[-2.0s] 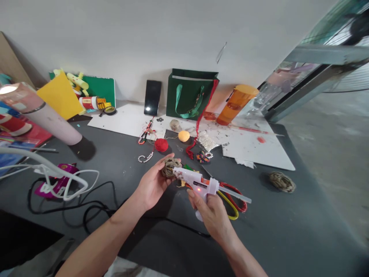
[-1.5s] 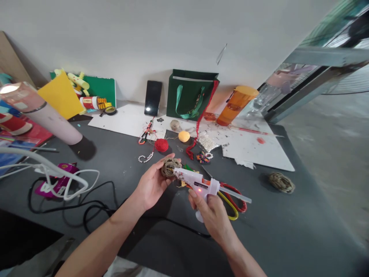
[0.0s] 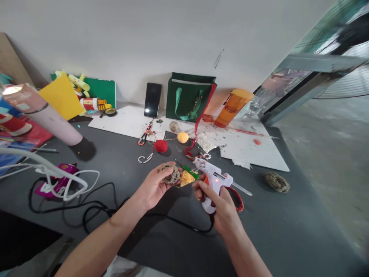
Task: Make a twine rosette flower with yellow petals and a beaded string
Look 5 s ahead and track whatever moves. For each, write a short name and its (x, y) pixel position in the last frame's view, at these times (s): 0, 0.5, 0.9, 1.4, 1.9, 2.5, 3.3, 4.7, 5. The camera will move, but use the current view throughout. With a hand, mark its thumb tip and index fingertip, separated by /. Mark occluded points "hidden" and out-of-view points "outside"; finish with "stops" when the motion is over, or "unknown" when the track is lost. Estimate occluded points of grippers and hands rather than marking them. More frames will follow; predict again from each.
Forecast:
twine rosette: (171, 175) (173, 171) (186, 180) (192, 180) (189, 183) (187, 183) (182, 178) (153, 178) (163, 168)
white hot glue gun: (214, 177) (217, 176) (208, 175) (214, 176) (212, 176) (208, 178) (214, 175) (180, 194) (180, 194)
left hand: (172, 166)/(174, 164) (167, 164)/(174, 157) (188, 190)/(180, 160) (188, 183)/(186, 170) (189, 181)/(186, 179) (187, 184)/(185, 180) (181, 176)/(183, 171) (153, 179)/(158, 173) (162, 170)/(163, 161)
right hand: (200, 180)/(200, 179) (204, 178)/(204, 176) (198, 180)/(196, 172) (198, 181)/(200, 174) (194, 182)/(194, 175) (187, 186)/(189, 180) (205, 176)/(199, 179) (180, 184)/(178, 184) (168, 170)/(165, 169)

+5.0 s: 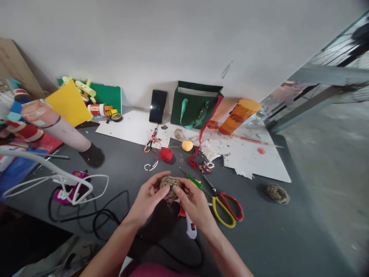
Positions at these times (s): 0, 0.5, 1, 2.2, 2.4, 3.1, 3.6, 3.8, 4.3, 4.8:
twine rosette: (171, 188) (154, 182) (151, 184) (152, 182) (156, 179) (163, 171) (160, 174) stops
green crochet hook: (195, 182) (195, 182) (195, 182) (195, 182) (195, 182) (195, 182) (198, 178) (204, 174) stops
left hand: (169, 185)/(169, 173) (149, 176)/(152, 171) (204, 212)/(201, 229) (151, 181)/(146, 178) (154, 178)/(149, 174) (158, 175)/(164, 174) (180, 184)/(179, 188) (186, 186)/(183, 189) (191, 183)/(187, 186) (189, 175)/(181, 179)
right hand: (174, 186)/(171, 182) (197, 185)/(194, 186) (191, 208)/(179, 193) (235, 181)/(228, 184) (228, 175)/(226, 178) (206, 179)/(205, 181) (204, 183)/(203, 184) (210, 179)/(208, 179) (200, 185)/(196, 184) (208, 176)/(202, 167)

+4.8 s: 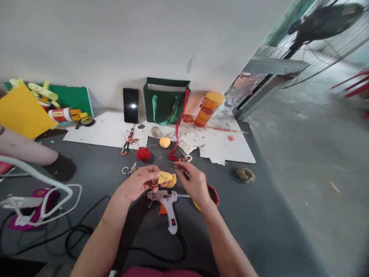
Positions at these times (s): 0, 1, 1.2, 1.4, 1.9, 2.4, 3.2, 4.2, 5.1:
yellow crocheted petal: (164, 178) (135, 181) (130, 178) (133, 178) (132, 179) (129, 182) (130, 184) (126, 187) (131, 184)
left hand: (162, 174)/(156, 178) (133, 181)/(132, 174) (127, 176)/(127, 171) (130, 177)/(131, 172) (125, 174)/(129, 171) (132, 180)/(134, 179) (132, 177)/(132, 180) (125, 179)/(132, 179) (132, 179)/(134, 183)
right hand: (183, 171)/(177, 163) (143, 181)/(141, 181) (138, 176)/(134, 178) (140, 175)/(135, 177) (140, 175)/(136, 177) (131, 174)/(128, 176) (130, 174)/(130, 175) (133, 181)/(121, 178) (132, 174)/(132, 178)

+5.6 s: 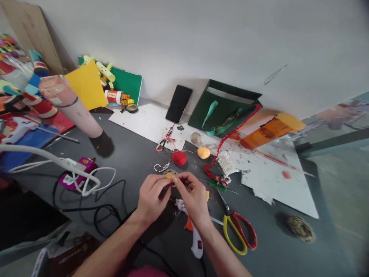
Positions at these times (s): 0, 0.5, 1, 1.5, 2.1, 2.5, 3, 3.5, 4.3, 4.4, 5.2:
green crochet hook: (217, 186) (217, 186) (217, 186) (217, 186) (217, 186) (217, 186) (217, 186) (217, 186) (217, 186) (221, 185) (263, 215)
yellow crocheted petal: (170, 178) (171, 180) (166, 188) (165, 178) (165, 177) (165, 178) (168, 187) (179, 224) (192, 235) (191, 234) (190, 224)
left hand: (170, 185)/(174, 184) (170, 176)/(169, 175) (173, 184)/(170, 184) (164, 172)/(160, 175) (165, 176)/(163, 173) (164, 179)/(165, 173) (169, 185)/(170, 168) (178, 206)/(171, 194) (200, 228)/(195, 222) (199, 226)/(196, 219) (200, 215)/(196, 213)
right hand: (173, 177)/(174, 181) (177, 175)/(178, 178) (169, 180)/(171, 184) (167, 176)/(168, 179) (170, 182)/(165, 185) (175, 180)/(168, 179) (168, 182)/(167, 181) (185, 223)/(190, 219) (229, 191)/(228, 190) (228, 191)/(227, 191) (237, 215)/(237, 215)

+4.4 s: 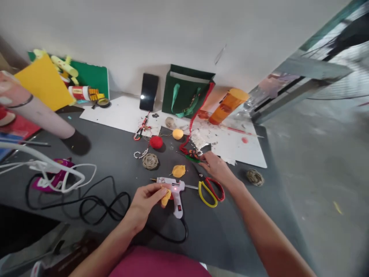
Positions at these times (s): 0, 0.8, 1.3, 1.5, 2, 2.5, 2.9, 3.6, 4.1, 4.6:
green crochet hook: (194, 159) (218, 170) (197, 183) (198, 183) (200, 184) (199, 189) (203, 191) (201, 196) (196, 187) (200, 191)
yellow crocheted petal: (166, 199) (163, 191) (162, 190) (163, 189) (165, 187) stops
left hand: (170, 190)/(171, 188) (168, 180)/(169, 182) (169, 184)/(169, 176) (172, 185)/(170, 175) (170, 184)/(168, 172) (168, 181)/(166, 171) stops
right hand: (200, 163)/(199, 163) (200, 175)/(202, 176) (180, 183)/(180, 182) (180, 181)/(180, 183) (181, 182)/(182, 184) (182, 184)/(181, 186) (185, 187)/(185, 190) (181, 188)/(180, 192) (183, 184)/(183, 187) (185, 187)/(186, 191)

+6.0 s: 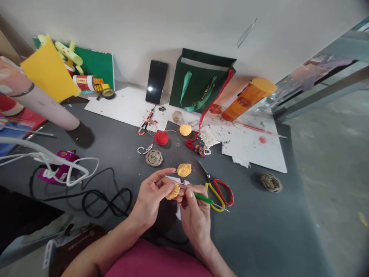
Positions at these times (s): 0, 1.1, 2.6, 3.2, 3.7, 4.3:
green crochet hook: (203, 199) (203, 196) (206, 193) (211, 199) (218, 204) (214, 198)
yellow crocheted petal: (173, 192) (173, 192) (174, 194) (170, 199) (169, 202) (171, 199)
left hand: (176, 183)/(174, 172) (181, 181)/(178, 178) (177, 185)/(173, 184) (175, 189)/(173, 187) (176, 192)/(174, 190) (177, 189)/(175, 184)
right hand: (189, 191)/(189, 193) (186, 188)/(185, 190) (192, 187)/(190, 190) (193, 194)/(193, 196) (197, 198)/(197, 202) (198, 190)/(198, 194)

